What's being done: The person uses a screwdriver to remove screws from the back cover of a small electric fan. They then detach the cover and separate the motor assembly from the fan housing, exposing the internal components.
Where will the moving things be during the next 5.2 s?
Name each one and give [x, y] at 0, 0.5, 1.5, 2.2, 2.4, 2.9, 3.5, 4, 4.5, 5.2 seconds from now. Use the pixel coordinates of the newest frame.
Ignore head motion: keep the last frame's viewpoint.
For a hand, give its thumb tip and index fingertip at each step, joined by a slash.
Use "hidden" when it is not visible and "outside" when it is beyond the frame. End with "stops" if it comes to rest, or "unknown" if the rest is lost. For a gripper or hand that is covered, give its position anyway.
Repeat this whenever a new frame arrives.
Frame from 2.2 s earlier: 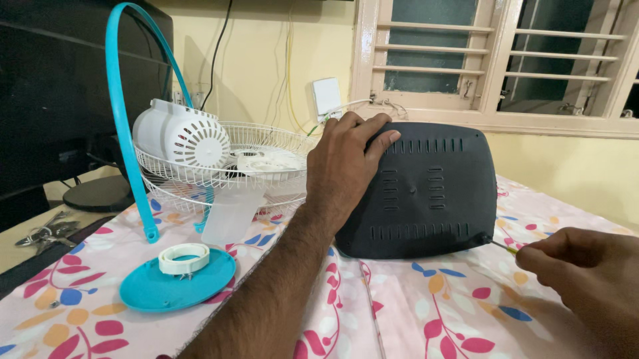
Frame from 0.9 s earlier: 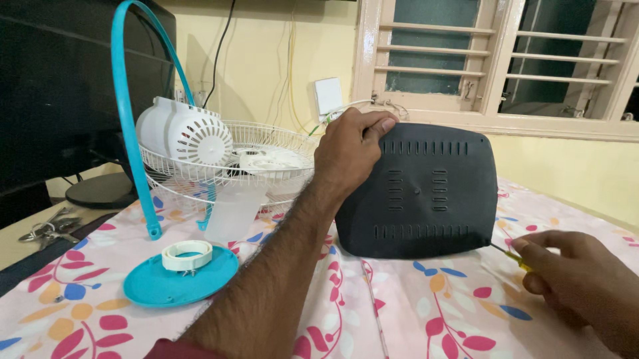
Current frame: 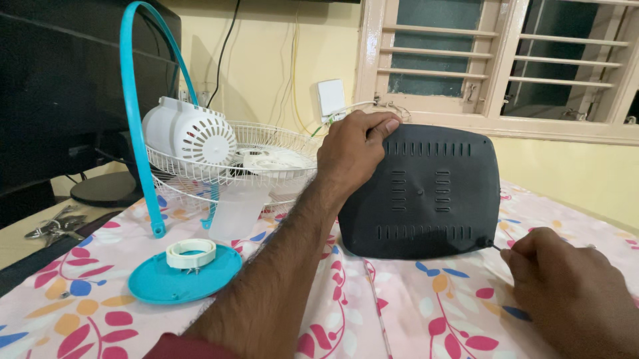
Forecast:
fan base with black cover: [419, 192] [421, 192] [421, 192] [405, 188] [401, 188] [412, 185] [415, 184] stops
yellow-handled screwdriver: [501, 250] [512, 254] [510, 252] [488, 251] [481, 252] [482, 229] [487, 233] [488, 236] [491, 237] [485, 235]
left hand: [395, 124]/[395, 122] [397, 125]/[398, 123] [397, 124]/[398, 123] [384, 123]/[388, 119] [371, 127]/[375, 122] [380, 133]/[383, 120] [352, 180]/[348, 177] [349, 187]/[352, 187] [350, 188]/[353, 190] [354, 189]/[351, 196]
right hand: [512, 259]/[527, 263] [526, 256]/[523, 257] [509, 260]/[526, 260] [496, 258]/[512, 265] [482, 258]/[497, 265] [484, 237]/[494, 246] [495, 241]/[505, 259] [496, 242]/[507, 261] [497, 242]/[509, 258] [497, 243]/[508, 254]

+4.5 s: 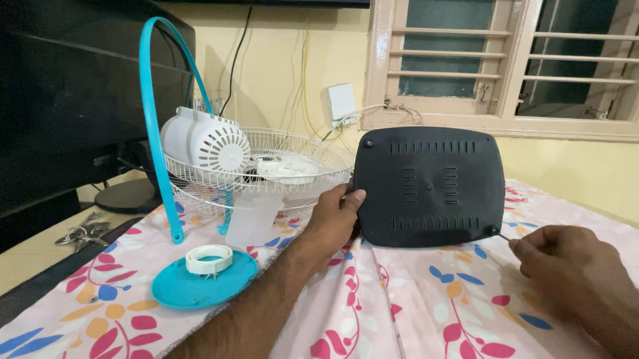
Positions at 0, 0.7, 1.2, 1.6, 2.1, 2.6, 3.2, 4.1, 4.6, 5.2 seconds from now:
yellow-handled screwdriver: [507, 239] [501, 237] [506, 235] [508, 237] [511, 232] [500, 227] [502, 225] [505, 228] [507, 228] [514, 229]
right hand: [513, 245]/[526, 261] [514, 246]/[525, 257] [507, 248]/[522, 252] [517, 235]/[515, 257] [518, 247]/[529, 249] [511, 237]/[531, 256] [511, 230]/[534, 251] [515, 234]/[531, 253] [512, 238]/[534, 247] [514, 240]/[538, 251]

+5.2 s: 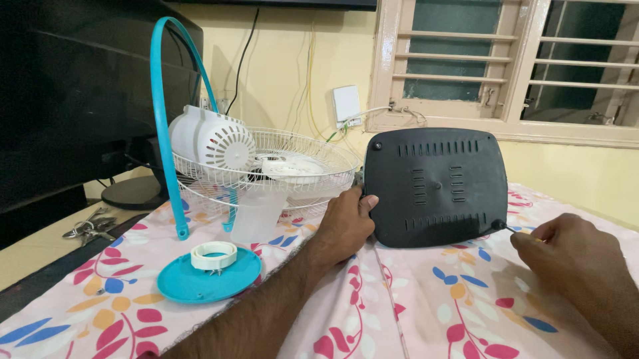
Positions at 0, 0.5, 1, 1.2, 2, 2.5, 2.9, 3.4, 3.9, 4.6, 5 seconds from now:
fan base with black cover: [436, 186] [425, 188] [431, 181] [445, 181] [453, 185] [440, 184] [433, 184] [421, 183] [426, 185] [434, 188] [438, 186]
yellow-handled screwdriver: [517, 233] [483, 246] [489, 225] [491, 218] [511, 225] [503, 230] [503, 236] [503, 236] [506, 237] [531, 195] [531, 196]
left hand: [373, 197]/[367, 204] [356, 182]/[355, 187] [370, 190]/[366, 187] [397, 198]/[390, 192] [411, 210]/[402, 206] [389, 203]/[382, 200] [377, 201]/[374, 196] [359, 200]/[360, 194] [382, 206]/[367, 181] [382, 211]/[367, 176] [387, 207]/[372, 175]
right hand: [518, 245]/[541, 257] [488, 256]/[496, 255] [479, 236]/[491, 226] [495, 230]/[500, 227] [511, 236]/[521, 226] [503, 242]/[513, 234] [496, 247]/[512, 240] [508, 245]/[513, 249] [508, 247]/[530, 258] [484, 231]/[525, 217] [488, 225]/[520, 216]

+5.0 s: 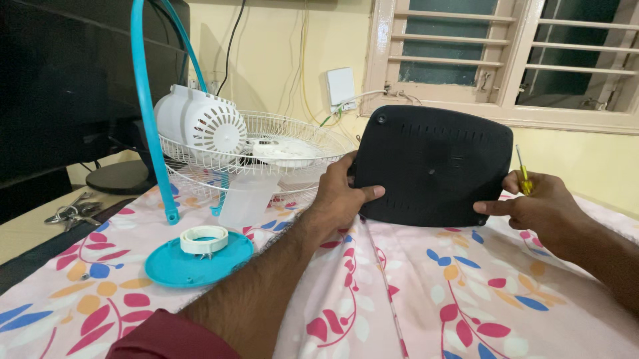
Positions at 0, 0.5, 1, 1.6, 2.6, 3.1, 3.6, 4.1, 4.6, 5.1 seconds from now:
fan base with black cover: [432, 169] [422, 138] [430, 144] [431, 151] [480, 168] [479, 174] [488, 171] [482, 176] [474, 171] [476, 175]
yellow-handled screwdriver: [524, 177] [545, 157] [535, 131] [475, 85] [483, 90] [473, 85] [453, 146] [461, 145] [451, 138] [442, 141]
left hand: [381, 189]/[365, 158] [377, 155]/[371, 158] [412, 187]/[403, 193] [431, 215]/[427, 224] [417, 207]/[403, 194] [418, 203]/[406, 187] [424, 197]/[408, 194] [426, 163]/[391, 132] [419, 176]/[401, 165] [429, 180]/[395, 139]
right hand: [481, 208]/[513, 198] [505, 159]/[511, 167] [489, 140]/[502, 138] [449, 117]/[443, 92] [481, 141]/[454, 112] [452, 127]/[442, 100] [458, 158]/[450, 155] [452, 149]/[460, 143] [455, 145]/[460, 139] [448, 143]/[454, 139]

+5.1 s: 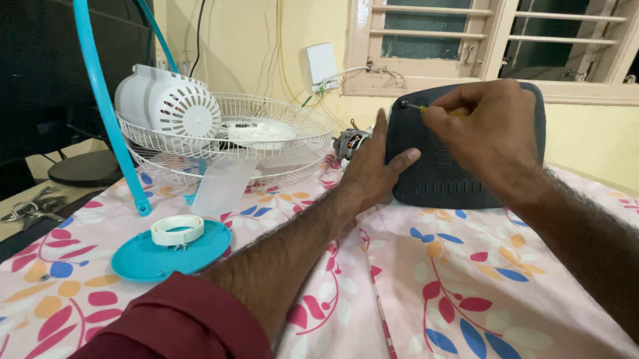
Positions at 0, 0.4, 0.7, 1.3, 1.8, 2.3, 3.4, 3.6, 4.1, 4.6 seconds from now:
yellow-handled screwdriver: [427, 110] [412, 102] [419, 100] [416, 102] [407, 104] [406, 102] [421, 104] [428, 107] [408, 102] [548, 122]
left hand: [414, 154]/[378, 111] [415, 160]/[395, 133] [415, 159]/[386, 129] [414, 159]/[380, 128] [415, 159]/[377, 125] [413, 159]/[379, 130] [415, 160]/[378, 129] [415, 160]/[379, 130] [413, 159]/[380, 133] [408, 160]/[379, 114]
right hand: [433, 112]/[440, 108] [422, 100]/[434, 105] [427, 89]/[439, 112] [421, 88]/[436, 102] [420, 109]/[430, 111] [420, 103]/[440, 106] [424, 93]/[443, 108] [423, 114]/[443, 107] [411, 96]/[432, 118] [511, 127]/[552, 126]

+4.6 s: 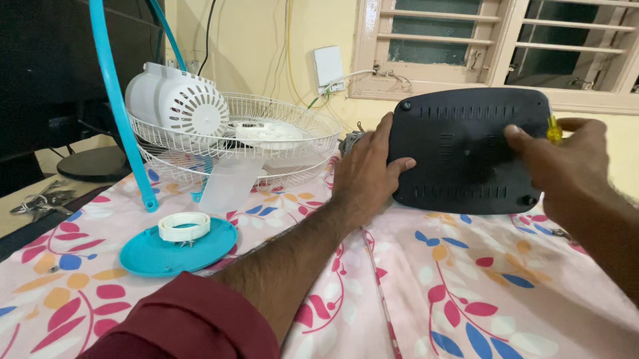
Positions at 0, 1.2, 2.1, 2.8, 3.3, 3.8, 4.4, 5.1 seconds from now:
yellow-handled screwdriver: [553, 130] [549, 130] [615, 174] [584, 182] [441, 159] [420, 178] [400, 188] [413, 176]
small black rubber foot: hidden [555, 212] [555, 212] hidden hidden [397, 191] [392, 192] [386, 193]
left hand: [413, 164]/[385, 117] [395, 151]/[390, 118] [414, 178]/[389, 190] [392, 154]/[389, 174] [403, 179]/[391, 181] [399, 176]/[389, 190] [398, 173]/[390, 188] [393, 174]/[391, 184]
right hand: [517, 133]/[557, 134] [501, 165]/[553, 138] [570, 225]/[584, 201] [555, 190]/[556, 189] [419, 180]/[422, 181] [407, 195]/[413, 189] [410, 207]/[406, 189] [399, 193]/[407, 187]

